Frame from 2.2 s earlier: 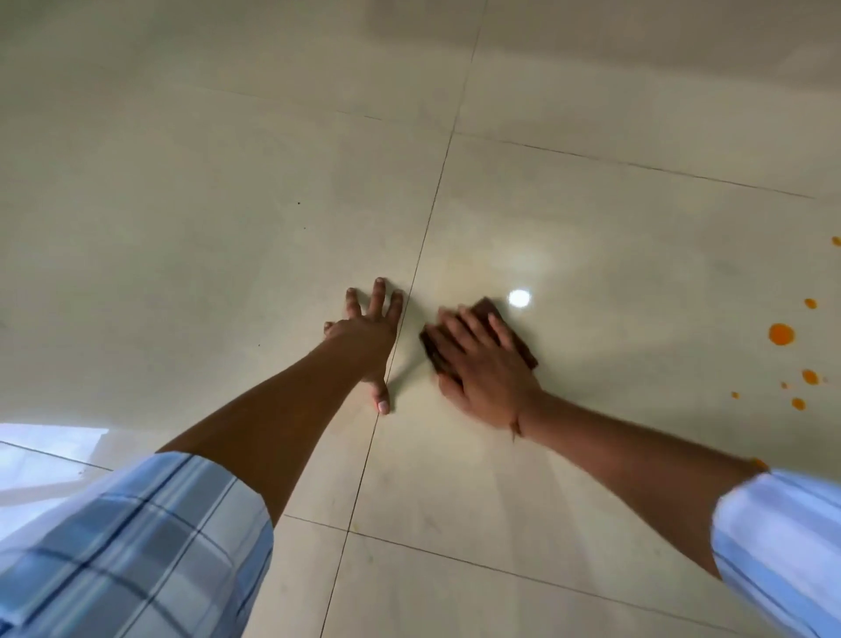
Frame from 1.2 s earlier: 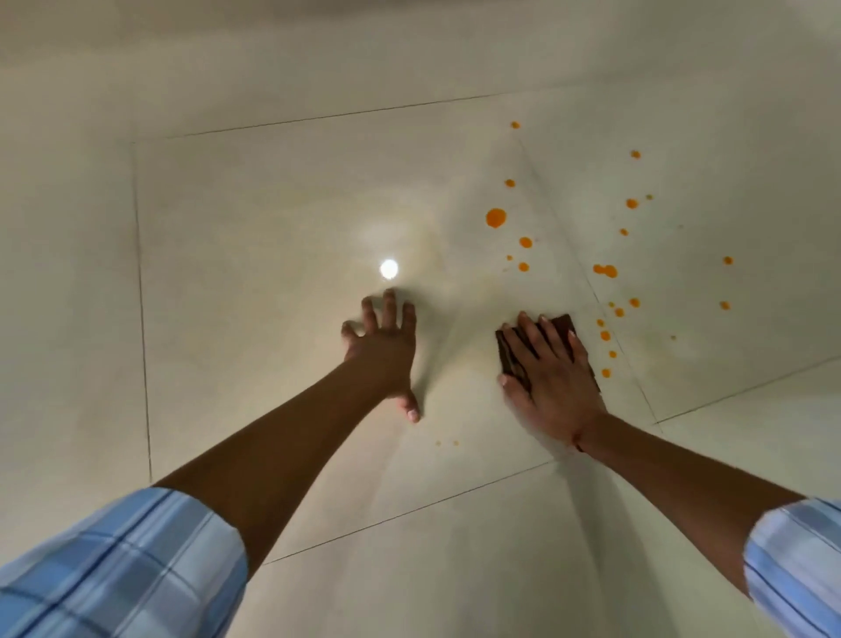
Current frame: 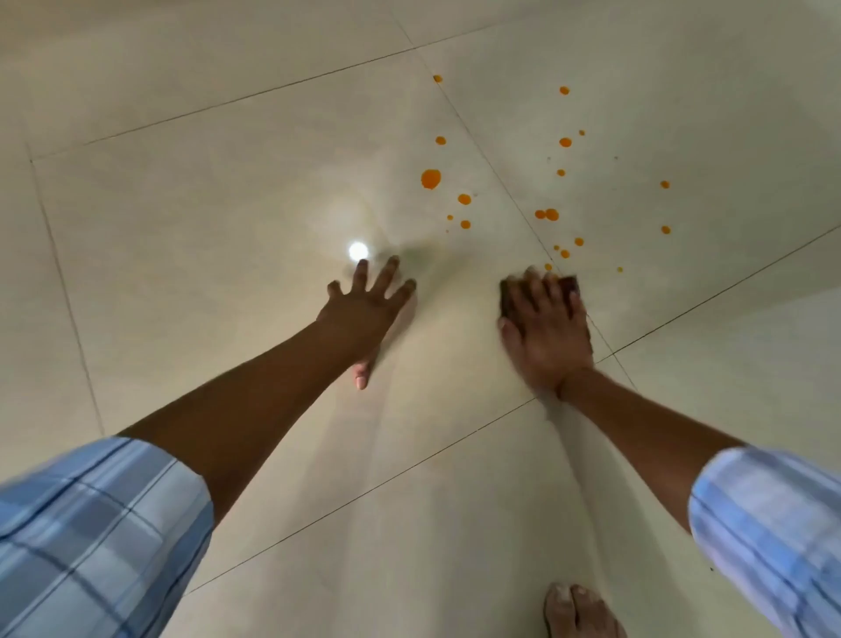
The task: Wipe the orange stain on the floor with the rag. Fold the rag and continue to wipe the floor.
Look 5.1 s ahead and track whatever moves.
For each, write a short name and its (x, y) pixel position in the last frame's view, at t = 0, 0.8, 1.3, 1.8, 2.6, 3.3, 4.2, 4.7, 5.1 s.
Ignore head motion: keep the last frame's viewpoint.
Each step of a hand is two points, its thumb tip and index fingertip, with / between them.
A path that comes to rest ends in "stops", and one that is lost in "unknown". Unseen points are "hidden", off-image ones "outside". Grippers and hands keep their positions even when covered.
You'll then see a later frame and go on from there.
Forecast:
brown plaid rag: (541, 309) (584, 273) (594, 290) (611, 273) (562, 266) hidden hidden outside (762, 17)
left hand: (360, 389)/(403, 275) (392, 391)/(428, 278) (432, 381)/(434, 275) (466, 381)/(467, 277) (508, 263)/(476, 239) unknown
right hand: (505, 322)/(512, 286) (547, 268)/(562, 238) (567, 312)/(561, 267) (576, 283)/(585, 249) (560, 209)/(540, 209) unknown

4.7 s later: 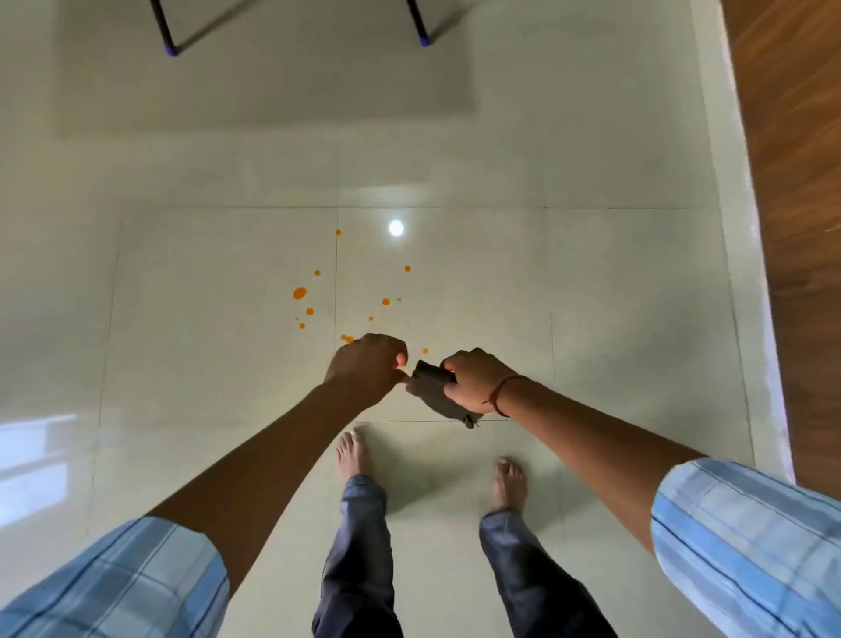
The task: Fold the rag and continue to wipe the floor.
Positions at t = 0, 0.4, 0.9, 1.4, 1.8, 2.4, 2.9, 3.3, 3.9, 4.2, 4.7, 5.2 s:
brown plaid rag: (443, 392) (453, 308) (437, 337) (403, 347) (383, 331) (336, 341) (348, 379) (327, 400) (303, 378) (282, 400) (274, 409) (266, 376)
left hand: (407, 371)/(405, 360) (400, 393)/(392, 371) (382, 395)/(375, 373) (345, 390)/(329, 366) (329, 377)/(306, 360) (318, 378)/(305, 361) (285, 388)/(268, 373) (264, 407)/(245, 393) (251, 413)/(229, 402) (223, 432)/(200, 428) stops
right hand: (449, 385)/(447, 387) (460, 328)/(455, 318) (421, 348)/(421, 326) (387, 357)/(390, 334) (369, 345)/(368, 321) (322, 355)/(321, 332) (340, 399)/(328, 377) (323, 420)/(306, 399) (295, 395)/(284, 372) (276, 422)/(262, 401) (273, 432)/(255, 412) (255, 396)/(247, 372)

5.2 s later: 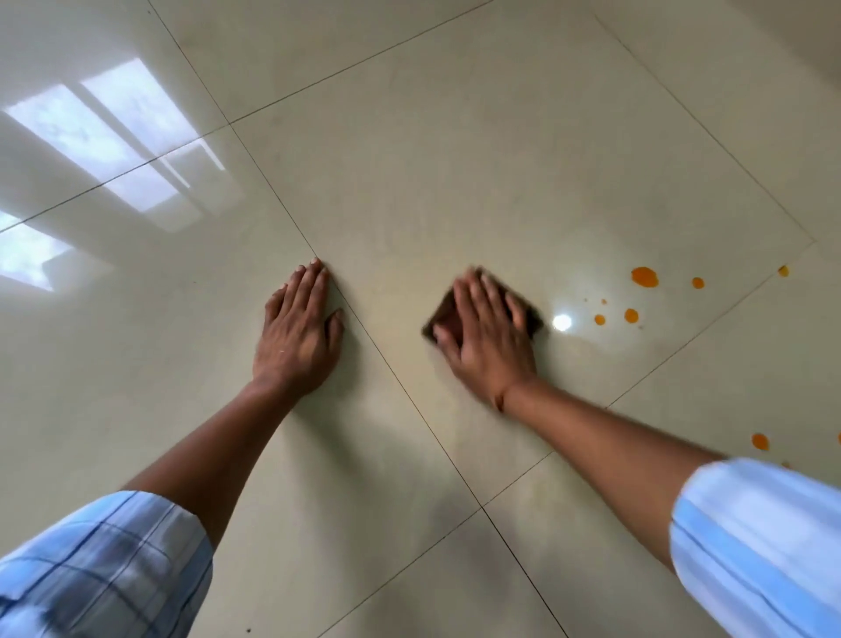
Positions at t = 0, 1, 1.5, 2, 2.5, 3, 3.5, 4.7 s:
brown plaid rag: (481, 320) (650, 291) (638, 350) (685, 322) (746, 282) (795, 311) (831, 344) (790, 465)
left hand: (337, 311)/(319, 269) (510, 261)/(485, 219) (514, 262)/(488, 221) (546, 285)/(540, 243) (633, 267)/(608, 226) (666, 258)/(625, 216) (674, 272)/(636, 218) (702, 340)/(686, 288)
right hand: (438, 325)/(461, 283) (615, 278)/(646, 256) (593, 354)/(614, 314) (649, 309)/(675, 286) (710, 266)/(732, 248) (760, 292)/(783, 277) (798, 322)/(828, 308) (755, 436)/(795, 425)

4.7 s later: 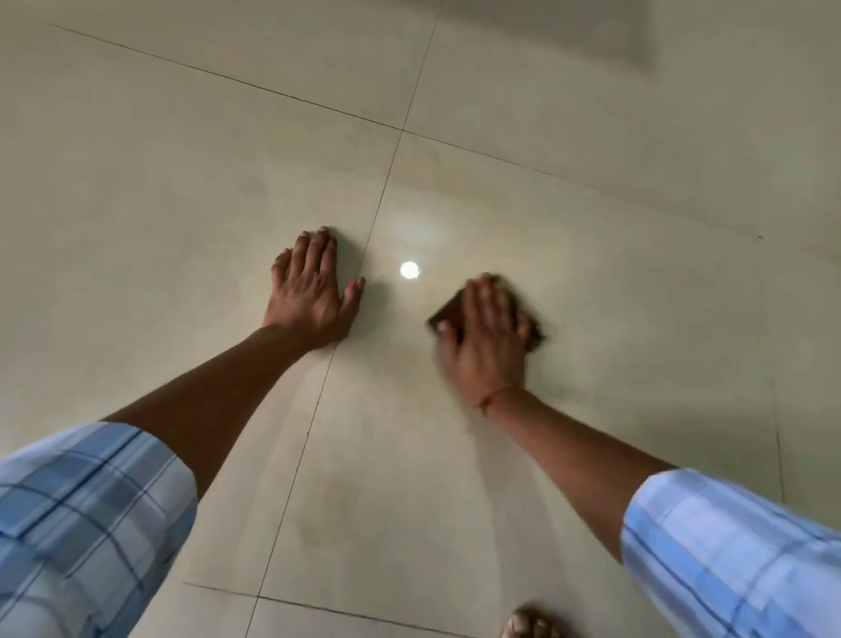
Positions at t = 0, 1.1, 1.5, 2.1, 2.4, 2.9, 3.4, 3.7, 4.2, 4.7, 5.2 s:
brown plaid rag: (485, 325) (287, 448) (235, 508) outside (30, 509) (64, 524) (270, 420) (321, 349) (270, 301) (337, 381) (277, 511)
left hand: (357, 280)/(325, 240) (70, 537)/(6, 512) outside outside outside outside (107, 445)/(50, 413) (153, 374)/(110, 339) (151, 377)/(111, 339) (153, 377)/(113, 339) (146, 429)/(133, 409)
right hand: (446, 325)/(474, 289) (264, 501)/(237, 440) (213, 572)/(178, 508) outside outside (21, 596)/(12, 516) (243, 464)/(225, 401) (286, 376)/(290, 322) (235, 335)/(235, 283) (314, 423)/(292, 367) (239, 525)/(239, 509)

